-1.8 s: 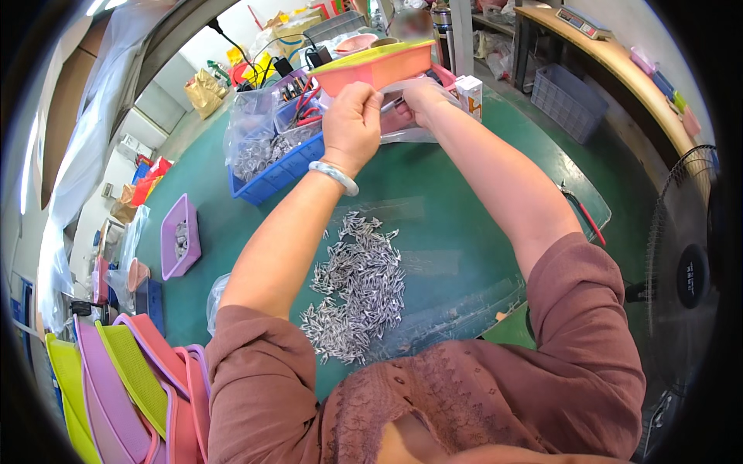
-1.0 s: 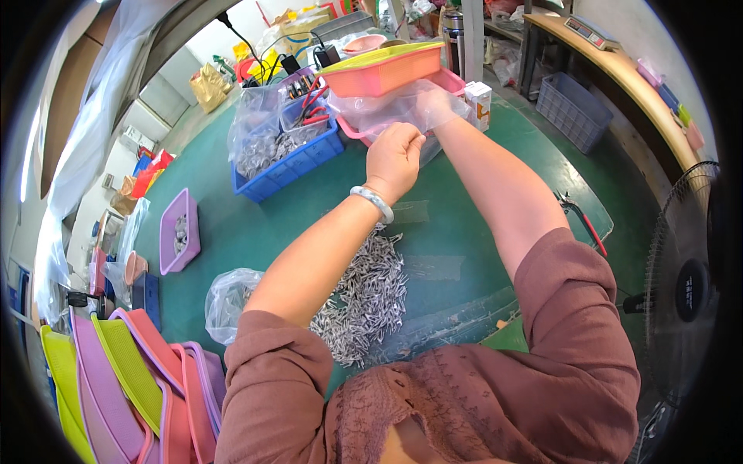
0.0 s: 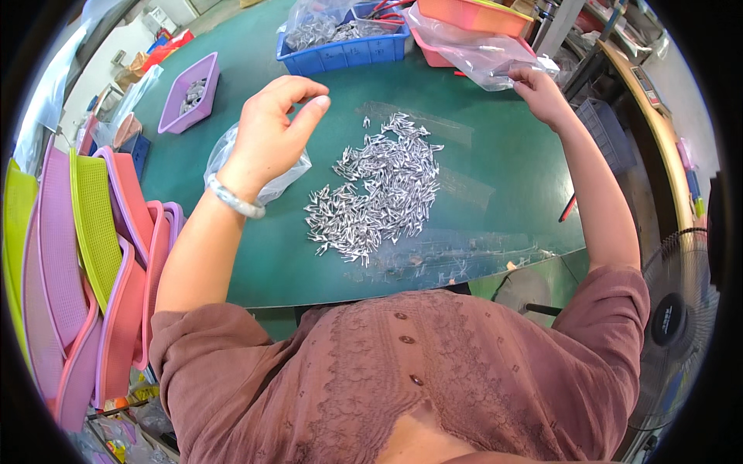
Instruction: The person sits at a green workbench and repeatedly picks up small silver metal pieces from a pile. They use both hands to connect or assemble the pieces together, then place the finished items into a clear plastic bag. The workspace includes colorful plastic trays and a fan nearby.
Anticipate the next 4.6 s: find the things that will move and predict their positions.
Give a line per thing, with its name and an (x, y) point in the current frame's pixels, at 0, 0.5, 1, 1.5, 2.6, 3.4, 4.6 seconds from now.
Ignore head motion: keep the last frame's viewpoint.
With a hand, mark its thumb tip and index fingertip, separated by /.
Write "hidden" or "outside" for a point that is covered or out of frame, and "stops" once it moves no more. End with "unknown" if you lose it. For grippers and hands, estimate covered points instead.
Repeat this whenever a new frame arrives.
crumpled clear plastic bag: (485, 56) (484, 59) (501, 80) stops
left hand: (323, 104)/(323, 94) (277, 159)/(281, 148) (303, 215)/(307, 209) (325, 190)/(330, 187) (336, 181)/(342, 182) (328, 185)/(340, 181) (323, 184)/(334, 182)
right hand: (514, 85)/(508, 75) (511, 83)/(506, 73) (382, 182)/(369, 166) (352, 193)/(340, 178) (353, 183)/(349, 168) (352, 189)/(351, 162) (364, 197)/(350, 181)

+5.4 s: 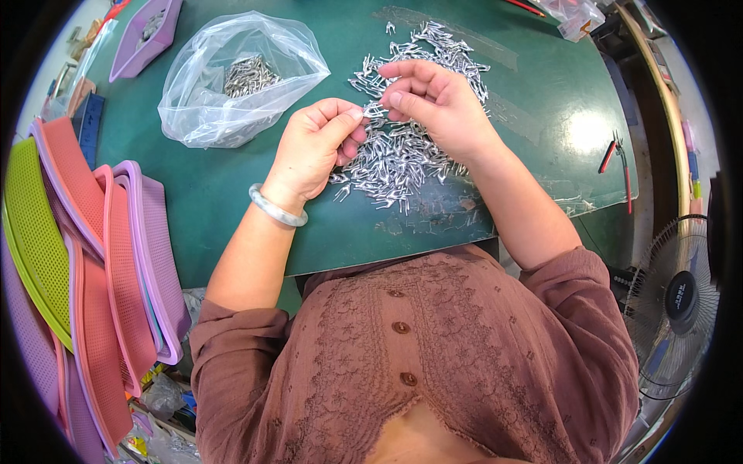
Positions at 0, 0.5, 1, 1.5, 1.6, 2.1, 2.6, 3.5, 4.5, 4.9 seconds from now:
left hand: (357, 111)/(364, 118) (355, 107)/(363, 116) (350, 109)/(361, 116) (350, 109)/(360, 119) (349, 108)/(359, 119) (354, 110)/(359, 117) (336, 107)/(347, 100) (357, 111)/(363, 112) (364, 118)/(366, 122) (367, 123)/(368, 124)

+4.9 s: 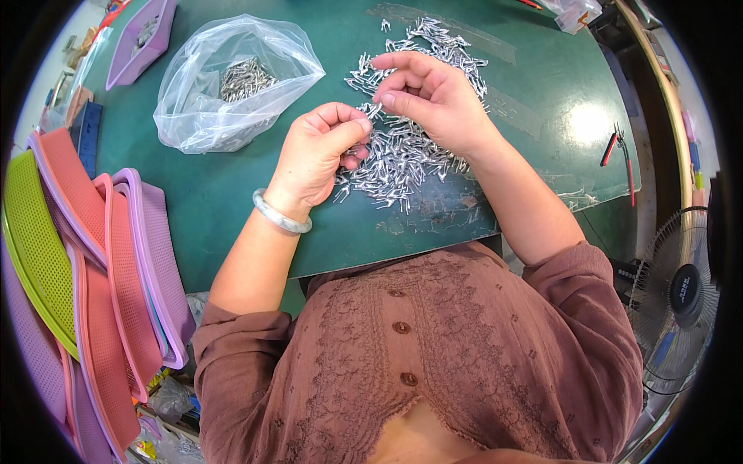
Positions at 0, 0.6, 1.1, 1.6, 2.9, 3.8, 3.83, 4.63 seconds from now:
handful of silver metal pieces: (349, 151) (354, 144) (339, 140) (339, 142) (338, 142) (341, 139) (341, 139) (338, 133)
forked silver metal piece: hidden hidden hidden hidden (364, 117) (363, 106) (362, 106) (342, 119)
left hand: (365, 123)/(366, 124) (349, 100)/(372, 111) (343, 104)/(354, 114) (350, 109)/(357, 111) (349, 105)/(352, 111) (345, 104)/(362, 102) (345, 104)/(362, 101) (328, 99)/(350, 104)
right hand: (384, 97)/(374, 67) (384, 99)/(374, 68) (385, 117)/(367, 84) (387, 112)/(364, 83) (376, 123)/(363, 91) (384, 105)/(382, 56) (384, 105)/(382, 56) (392, 131)/(362, 99)

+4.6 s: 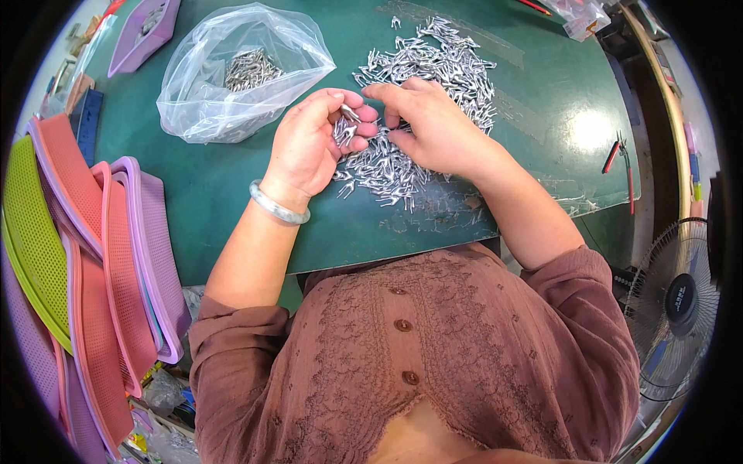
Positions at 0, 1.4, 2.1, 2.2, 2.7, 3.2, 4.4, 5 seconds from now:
handful of silver metal pieces: (345, 128) (351, 142) (347, 135) (347, 135) (346, 135) (343, 133) hidden hidden
forked silver metal piece: hidden (379, 117) (373, 105) (373, 105) (373, 106) (365, 108) hidden hidden
left hand: (336, 93)/(358, 99) (367, 109)/(370, 114) (355, 101)/(360, 106) (356, 102)/(361, 107) (356, 100)/(365, 104) (348, 99)/(358, 102) (353, 105)/(358, 106) (355, 105)/(362, 108)
right hand: (399, 128)/(371, 94) (388, 118)/(374, 73) (390, 117)/(374, 73) (390, 117)/(374, 72) (393, 113)/(384, 55) (394, 122)/(373, 76) (383, 130)/(354, 97) (385, 117)/(375, 74)

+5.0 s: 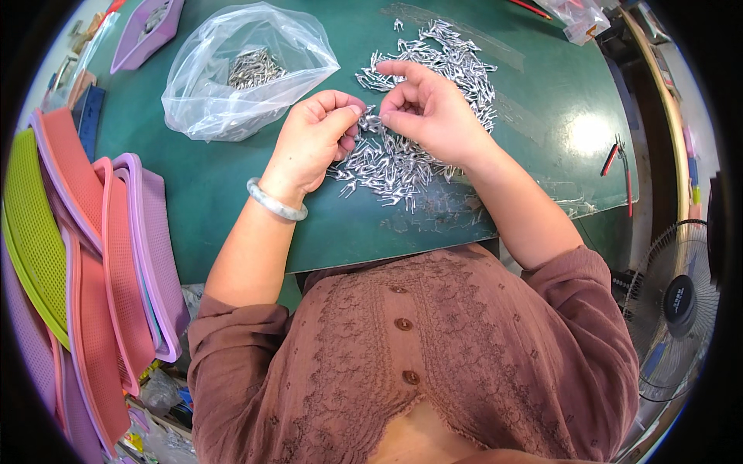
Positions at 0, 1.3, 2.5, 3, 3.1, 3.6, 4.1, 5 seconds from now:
handful of silver metal pieces: hidden (352, 139) (340, 138) (347, 128) (349, 129) (347, 140) (347, 138) (336, 137)
forked silver metal piece: hidden hidden hidden (379, 127) (380, 127) (372, 107) (369, 106) hidden
left hand: (358, 106)/(364, 109) (359, 102)/(379, 119) (353, 102)/(359, 110) (376, 128)/(378, 128) (377, 128)/(379, 129) (363, 103)/(366, 103) (357, 110)/(372, 100) (349, 102)/(361, 103)
right hand: (387, 118)/(378, 76) (397, 105)/(397, 44) (392, 125)/(362, 91) (390, 123)/(369, 70) (389, 120)/(371, 67) (381, 122)/(372, 79) (385, 114)/(383, 64) (396, 127)/(371, 102)

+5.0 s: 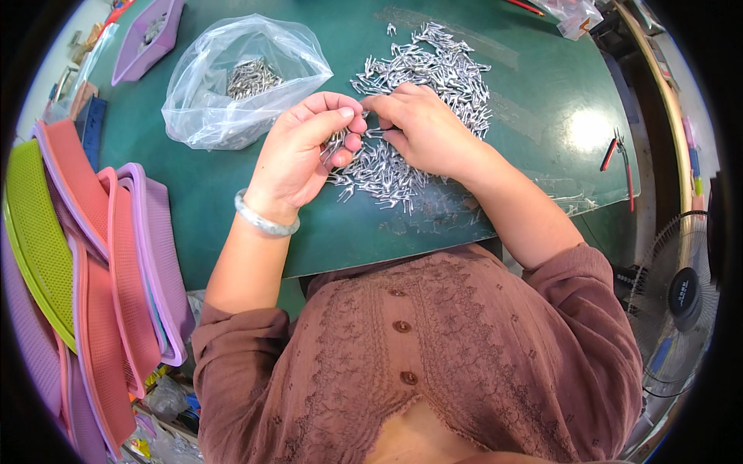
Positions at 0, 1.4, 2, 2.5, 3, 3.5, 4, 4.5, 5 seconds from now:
forked silver metal piece: hidden (371, 114) (366, 112) (347, 129) (339, 150) (341, 154) (342, 158) (343, 162) (338, 153)
forked silver metal piece: hidden hidden hidden hidden (369, 118) (374, 114) (374, 117) (375, 121) (350, 130)
left hand: (346, 108)/(357, 109) (359, 108)/(369, 108) (340, 101)/(370, 103) (341, 106)/(354, 115) (357, 116)/(362, 119) (369, 122)/(372, 129) (364, 121)/(365, 126) (359, 114)/(376, 128) (345, 105)/(361, 124)
right hand: (394, 131)/(369, 107) (389, 113)/(378, 76) (389, 116)/(384, 68) (396, 151)/(379, 134) (385, 127)/(373, 107) (387, 112)/(377, 88) (392, 112)/(378, 89) (392, 112)/(379, 76) (399, 143)/(380, 117)

